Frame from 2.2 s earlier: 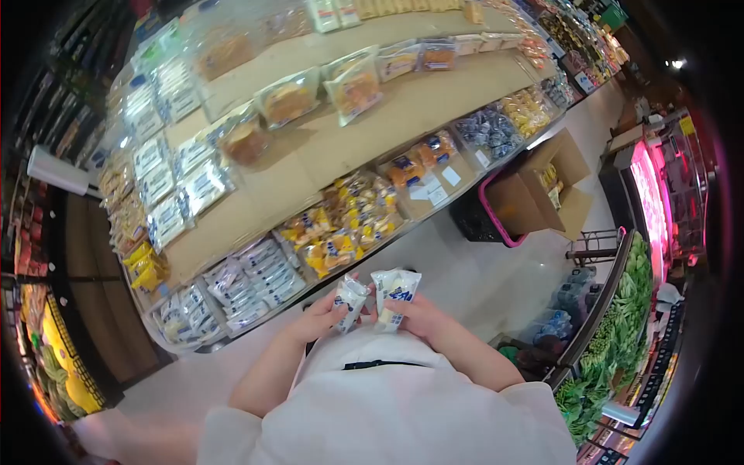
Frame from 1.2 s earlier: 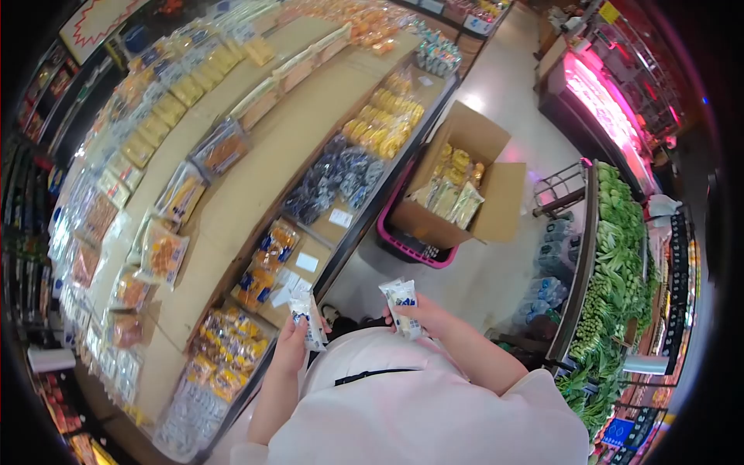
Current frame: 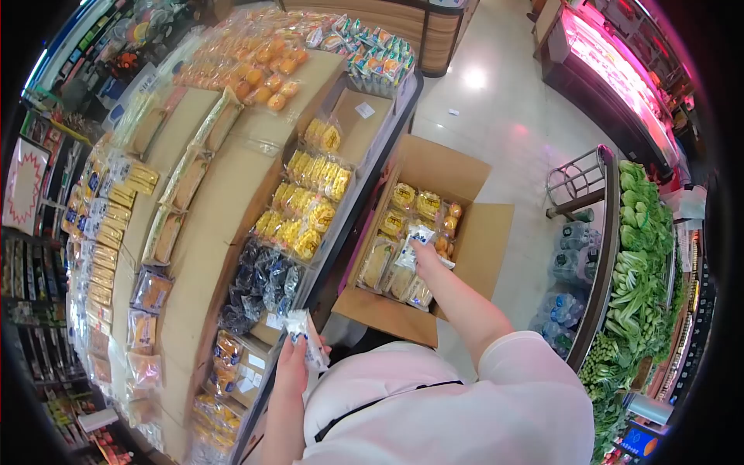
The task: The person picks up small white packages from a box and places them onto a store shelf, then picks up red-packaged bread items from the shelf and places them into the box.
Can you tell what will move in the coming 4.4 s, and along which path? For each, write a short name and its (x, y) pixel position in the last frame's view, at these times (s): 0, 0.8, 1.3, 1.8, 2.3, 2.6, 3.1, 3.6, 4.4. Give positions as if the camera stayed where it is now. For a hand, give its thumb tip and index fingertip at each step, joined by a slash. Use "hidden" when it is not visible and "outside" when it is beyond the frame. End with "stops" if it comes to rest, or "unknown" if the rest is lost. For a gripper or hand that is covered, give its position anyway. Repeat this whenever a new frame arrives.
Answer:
pair of small white snack packets: (416, 244) (399, 221) (398, 219) (397, 221) (392, 227) stops
small white snack packet: (310, 337) (306, 342) (315, 338) (318, 338) (315, 340) (310, 343) (312, 342) (319, 339) (368, 302)
small white snack packet: (302, 342) (298, 347) (308, 343) (312, 343) (309, 345) (304, 348) (306, 348) (312, 344) (348, 309)
left hand: (301, 338)/(309, 330) (297, 344)/(305, 337) (305, 340)/(313, 332) (308, 340)/(315, 331) (305, 339)/(311, 331) (300, 345)/(306, 336) (301, 344)/(308, 335) (308, 341)/(315, 333) (350, 305)/(352, 296)
right hand: (411, 239)/(410, 235) (400, 218)/(401, 213) (410, 223)/(409, 216) (400, 214)/(399, 212) (390, 215)/(397, 215) (386, 217)/(391, 211) (406, 219)/(410, 210) (380, 240)/(376, 212) (371, 310)/(363, 299)

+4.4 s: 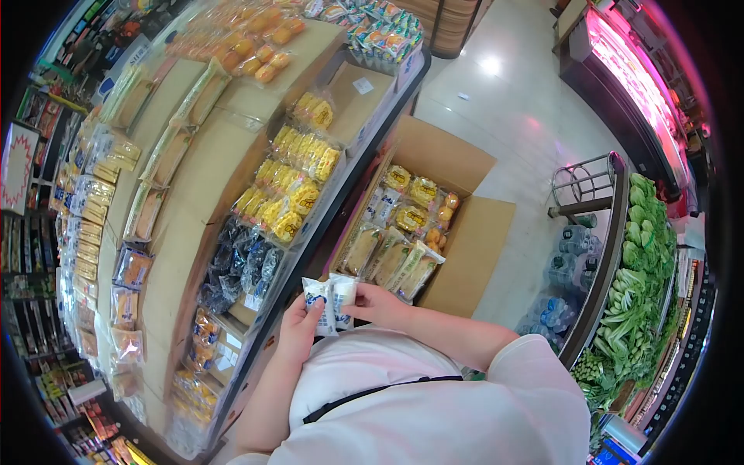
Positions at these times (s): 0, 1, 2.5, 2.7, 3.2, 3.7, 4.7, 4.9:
small white snack packet: (342, 298) (394, 206) stops
small white snack packet: (319, 305) (282, 319) (415, 216) stops
dark pastry in clear wrapper: hidden hidden hidden hidden hidden (193, 312) (205, 299) (207, 298)
left hand: (320, 302)/(324, 291) (286, 325)/(280, 311) (301, 340)/(306, 329) (299, 335)/(304, 326) (318, 324)/(325, 318) (296, 342)/(303, 335) (228, 314)/(214, 300) (229, 314)/(217, 304)
right hand: (344, 308)/(336, 294) (395, 219)/(400, 204) (419, 217)/(421, 211) (430, 223)/(430, 216) (443, 232)/(437, 229) (324, 275)/(319, 276) (355, 321)/(347, 319) (371, 317)/(364, 315)

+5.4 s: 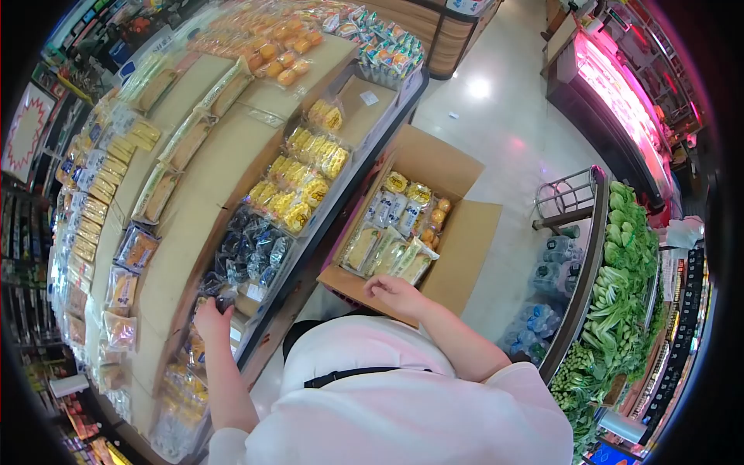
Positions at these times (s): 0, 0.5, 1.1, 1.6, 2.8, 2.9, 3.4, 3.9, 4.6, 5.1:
dark pastry in clear wrapper: (216, 295) (319, 287) (440, 230) (417, 226) stops
dark pastry in clear wrapper: hidden (212, 279) (212, 279) (212, 279) (238, 282) (264, 283) (414, 232) (430, 208) (421, 215) (423, 215)
left hand: (231, 310)/(215, 304) (318, 290)/(318, 275) (325, 298)/(327, 289) (290, 305)/(292, 298) (228, 296)/(235, 292) (251, 298)/(259, 291) (316, 298)/(321, 293) (299, 318)/(302, 313) (306, 323)/(309, 317) (302, 337)/(305, 331)
right hand: (373, 291)/(367, 289) (337, 289)/(326, 277) (435, 229)/(444, 230) (419, 230)/(426, 231) (378, 259)/(374, 253) (352, 271)/(344, 262) (409, 233)/(410, 232) (429, 205)/(436, 204) (415, 228)/(423, 207) (405, 253)/(409, 234)

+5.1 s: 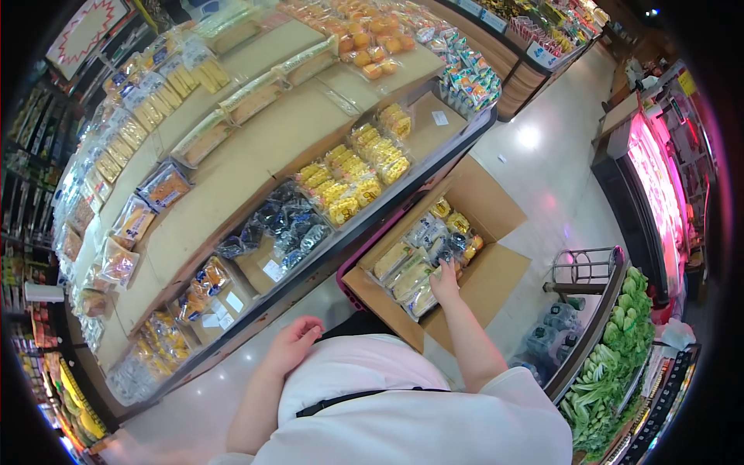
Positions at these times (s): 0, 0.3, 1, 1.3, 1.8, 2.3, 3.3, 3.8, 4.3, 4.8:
left hand: (318, 331)/(322, 325) (287, 349)/(293, 341) (241, 394)/(247, 392) (246, 403)/(253, 400) (283, 401)/(289, 398) (383, 397)/(385, 393) (489, 341)/(493, 334) (509, 315)/(503, 303) (527, 261)/(527, 248) (549, 218)/(546, 211)
right hand: (432, 277)/(441, 260) (388, 304)/(392, 281) (324, 386)/(323, 378) (326, 393)/(325, 385) (370, 402)/(369, 395) (468, 379)/(462, 375) (513, 322)/(500, 318) (574, 274)/(567, 275) (571, 225)/(563, 227) (567, 185)/(561, 188)

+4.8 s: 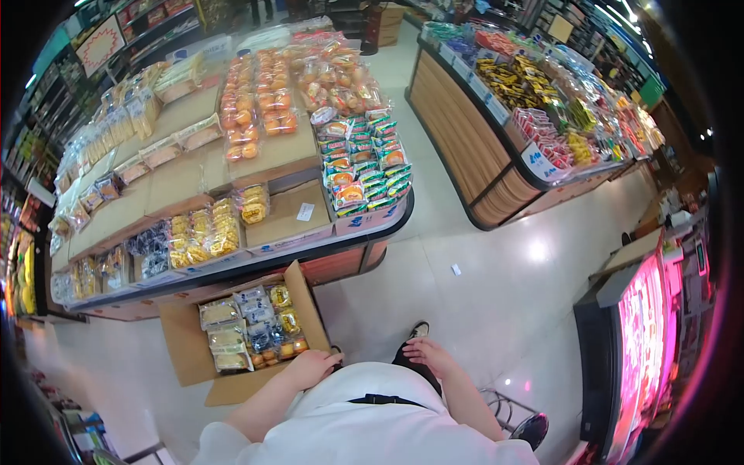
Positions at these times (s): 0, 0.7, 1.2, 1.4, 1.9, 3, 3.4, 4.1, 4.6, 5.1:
red-packaged bread: hidden hidden hidden hidden (330, 40) (330, 40) (330, 40) (351, 12) (368, 53) (374, 55)
left hand: (333, 369)/(341, 360) (402, 319)/(398, 311) (403, 226)/(389, 206) (408, 225)/(391, 206) (447, 178)/(439, 178) (392, 67)/(389, 67) (381, 51)/(377, 51) (373, 30)/(359, 32) (372, 40)/(362, 49) unknown
right hand: (417, 345)/(409, 344) (469, 237)/(462, 240) (447, 191)/(440, 197) (454, 176)/(448, 183) (461, 120)/(457, 126) (377, 41)/(374, 45) (334, 31)/(338, 35) (355, 2)/(346, 5) (325, 28)/(322, 33) (306, 37)/(305, 42)

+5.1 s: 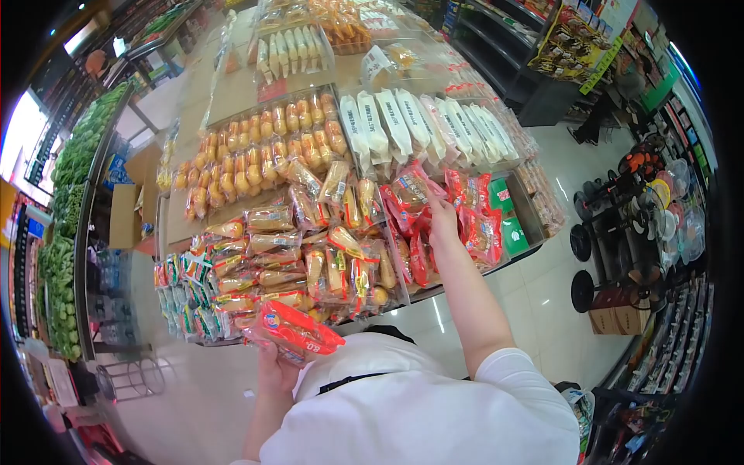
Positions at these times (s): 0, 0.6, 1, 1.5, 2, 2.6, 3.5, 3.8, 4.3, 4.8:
red-packaged bread: (289, 330) (275, 341) (240, 348) (193, 355) (180, 364) (170, 381) (109, 355) (100, 329) (96, 273) (133, 224)
red-packaged bread: (413, 194) (443, 201) (391, 269) (231, 350) (209, 370) (211, 385) (110, 348) (104, 319) (101, 264) (107, 246)
right hand: (428, 191)/(428, 193) (457, 201)/(448, 189) (414, 277)/(397, 244) (242, 359)/(242, 332) (212, 376)/(222, 356) (214, 389)/(221, 370) (109, 349)/(115, 338) (102, 318)/(110, 309) (98, 262)/(107, 256) (104, 247)/(118, 244)

